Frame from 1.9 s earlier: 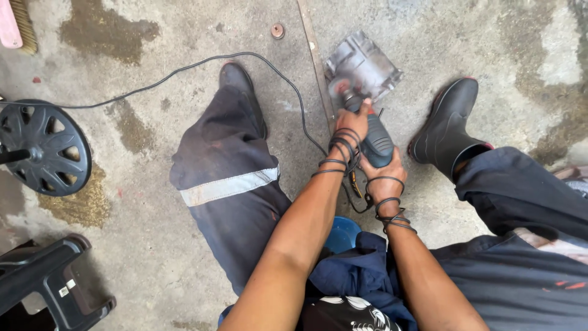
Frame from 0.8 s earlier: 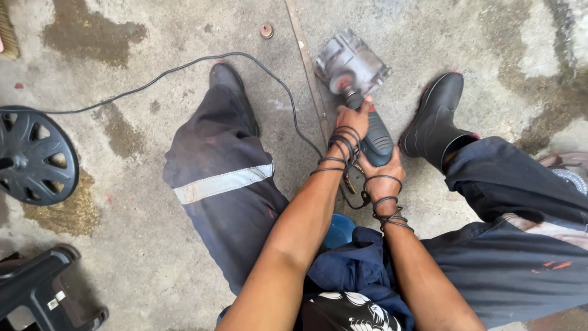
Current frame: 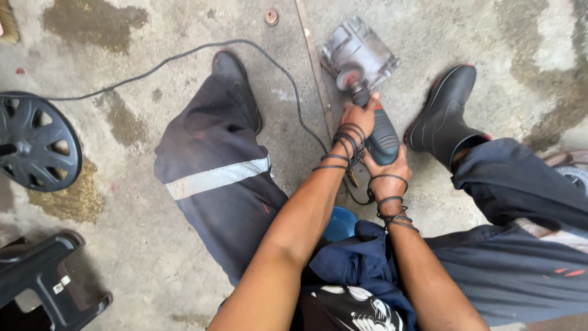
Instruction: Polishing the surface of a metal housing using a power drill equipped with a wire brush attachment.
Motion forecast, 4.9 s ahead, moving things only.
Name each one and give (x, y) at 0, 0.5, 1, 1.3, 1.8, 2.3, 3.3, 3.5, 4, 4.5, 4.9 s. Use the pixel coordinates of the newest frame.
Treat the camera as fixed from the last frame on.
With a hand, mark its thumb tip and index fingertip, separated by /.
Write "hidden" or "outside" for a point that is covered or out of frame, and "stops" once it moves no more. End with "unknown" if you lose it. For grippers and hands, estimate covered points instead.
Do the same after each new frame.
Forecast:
gray power drill with wire brush: (375, 124) (379, 129) (371, 130) (383, 129) (383, 127) (377, 132) (383, 132) (377, 135) stops
left hand: (378, 97)/(356, 111) (381, 99)/(359, 111) (374, 104)/(352, 117) (387, 100)/(363, 111) (387, 102)/(362, 113) (380, 106)/(355, 119) (389, 106)/(362, 118) (382, 110)/(357, 122) (378, 112)/(353, 126) stops
right hand: (365, 148)/(392, 146) (367, 151)/(395, 145) (362, 153)/(387, 149) (369, 150)/(396, 148) (370, 153)/(396, 151) (364, 155)/(390, 152) (370, 154)/(394, 155) (367, 156)/(389, 158) stops

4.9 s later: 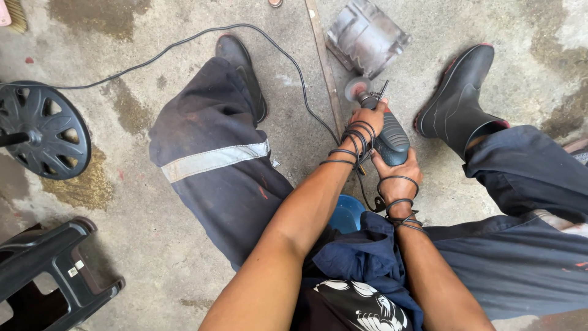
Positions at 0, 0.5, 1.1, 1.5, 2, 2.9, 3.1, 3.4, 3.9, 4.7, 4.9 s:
gray power drill with wire brush: (385, 127) (382, 123) (373, 118) (377, 118) (375, 112) (360, 89) (359, 83) (355, 74) (342, 85) (372, 82) (397, 43)
left hand: (388, 100)/(362, 116) (383, 96)/(359, 113) (371, 92)/(351, 107) (376, 91)/(353, 106) (373, 84)/(352, 100) (352, 62)/(338, 85) (352, 51)/(337, 76) (348, 45)/(335, 71) (351, 53)/(331, 72) (392, 45)/(365, 62) (413, 18)/(382, 39)
right hand: (373, 149)/(398, 152) (370, 145)/(394, 147) (362, 141)/(389, 137) (366, 142)/(394, 139) (364, 136)/(391, 132) (351, 114)/(378, 105) (349, 107)/(377, 97) (347, 100)/(374, 92) (332, 114)/(364, 89) (358, 109)/(393, 93) (383, 79)/(418, 66)

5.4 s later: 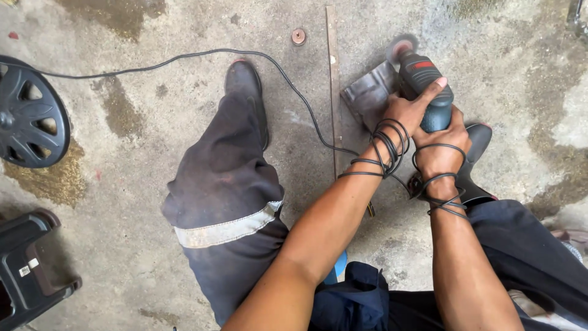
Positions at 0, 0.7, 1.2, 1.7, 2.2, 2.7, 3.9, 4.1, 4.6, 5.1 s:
gray power drill with wire brush: (424, 85) (421, 81) (411, 93) (404, 97) (375, 113) (329, 180) (309, 186) stops
metal housing: (375, 95) (375, 95) (375, 95) (375, 95) (375, 95) (375, 95) (387, 98) (385, 96) (382, 89) (369, 91)
black and yellow pliers: (370, 207) (370, 207) (370, 207) (370, 207) (370, 207) (370, 207) (402, 161) (395, 153) (405, 136) (414, 131)
left hand: (451, 83)/(410, 96) (448, 75)/(413, 87) (429, 99)/(402, 99) (424, 106)/(398, 101) (396, 112)/(371, 109) (363, 151)/(331, 147) (321, 159)/(303, 159) (321, 159)/(302, 160) (324, 160)/(303, 159) (313, 165)/(299, 163)
right hand: (412, 116)/(443, 105) (409, 110)/(442, 99) (393, 126)/(428, 114) (390, 128)/(423, 118) (362, 144)/(395, 128) (394, 187)/(386, 186) (390, 174)/(398, 177) (389, 167)/(400, 168) (398, 149)/(406, 154) (416, 147)/(415, 151)

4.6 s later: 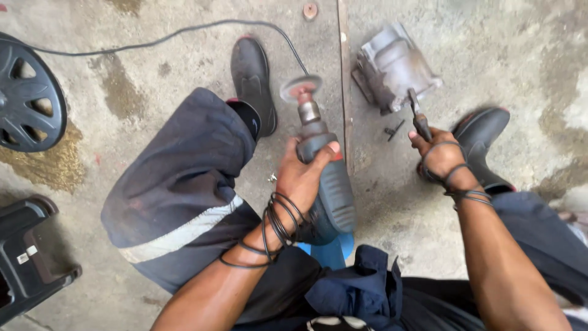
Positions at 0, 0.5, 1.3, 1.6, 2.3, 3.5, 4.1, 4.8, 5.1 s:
gray power drill with wire brush: (324, 175) (321, 174) (334, 171) (403, 145) (467, 128) (459, 125) (469, 126) (460, 125) (461, 127)
metal housing: (397, 69) (383, 71) (408, 69) stops
black and yellow pliers: (420, 120) (430, 113) (371, 189) (377, 189) stops
left hand: (338, 145)/(315, 143) (326, 150)/(310, 148) (344, 140)/(320, 142) (405, 113)/(378, 122) (475, 104)/(444, 112) (465, 100)/(438, 110) (471, 102)/(442, 112) (450, 106)/(432, 114) (452, 104)/(434, 113)
right hand: (410, 134)/(418, 139) (429, 131)/(428, 135) (362, 169)/(369, 171) (381, 191)/(410, 175) (453, 157)/(482, 152) (442, 155)/(472, 149) (451, 152)/(482, 146) (460, 168)/(475, 144) (454, 166)/(477, 146)

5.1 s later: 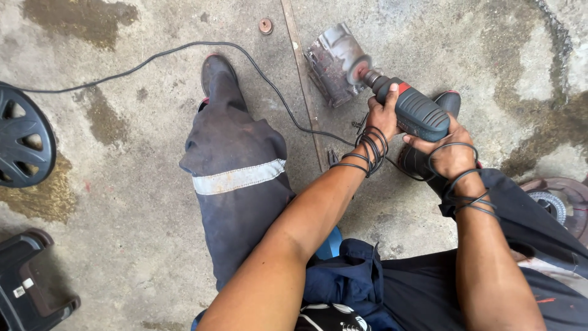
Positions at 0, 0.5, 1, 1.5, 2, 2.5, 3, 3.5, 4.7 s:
gray power drill with wire brush: (407, 106) (397, 113) (392, 118) (382, 121) (378, 120) (380, 116) (374, 120) (378, 119) (385, 107)
left hand: (394, 86)/(385, 100) (400, 84)/(388, 97) (402, 97)/(380, 105) (395, 103)/(371, 110) (391, 98)/(365, 107) (396, 96)/(367, 100) (388, 100)/(360, 106) (392, 98)/(365, 102) (395, 88)/(370, 92)
right hand: (408, 141)/(424, 120) (381, 141)/(418, 123) (378, 142)/(415, 125) (371, 147)/(406, 132) (367, 143)/(398, 127) (366, 141)/(398, 126) (361, 145)/(394, 131) (361, 140)/(395, 129) (368, 131)/(403, 121)

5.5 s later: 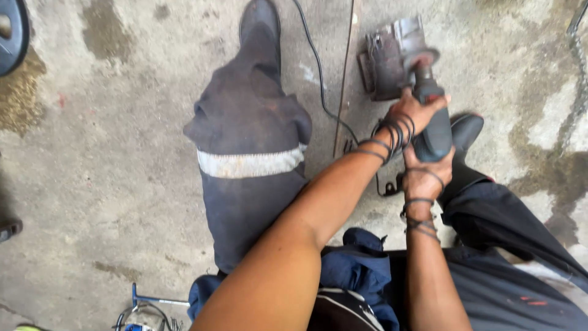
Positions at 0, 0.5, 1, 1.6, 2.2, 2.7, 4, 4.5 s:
gray power drill with wire brush: (430, 115) (432, 128) (424, 133) (413, 126) (412, 113) (401, 103) (405, 95) (413, 94)
left hand: (452, 99)/(419, 96) (452, 113)/(416, 109) (443, 118)/(406, 115) (431, 112)/(393, 106) (438, 96)/(396, 94) (435, 87)/(390, 85) (430, 76)/(391, 77) (441, 77)/(399, 76)
right hand: (408, 140)/(442, 141) (408, 149)/(439, 152) (403, 154)/(432, 157) (395, 149)/(425, 147) (391, 135)/(421, 132) (381, 126)/(409, 121) (386, 119)/(415, 113) (392, 118)/(423, 115)

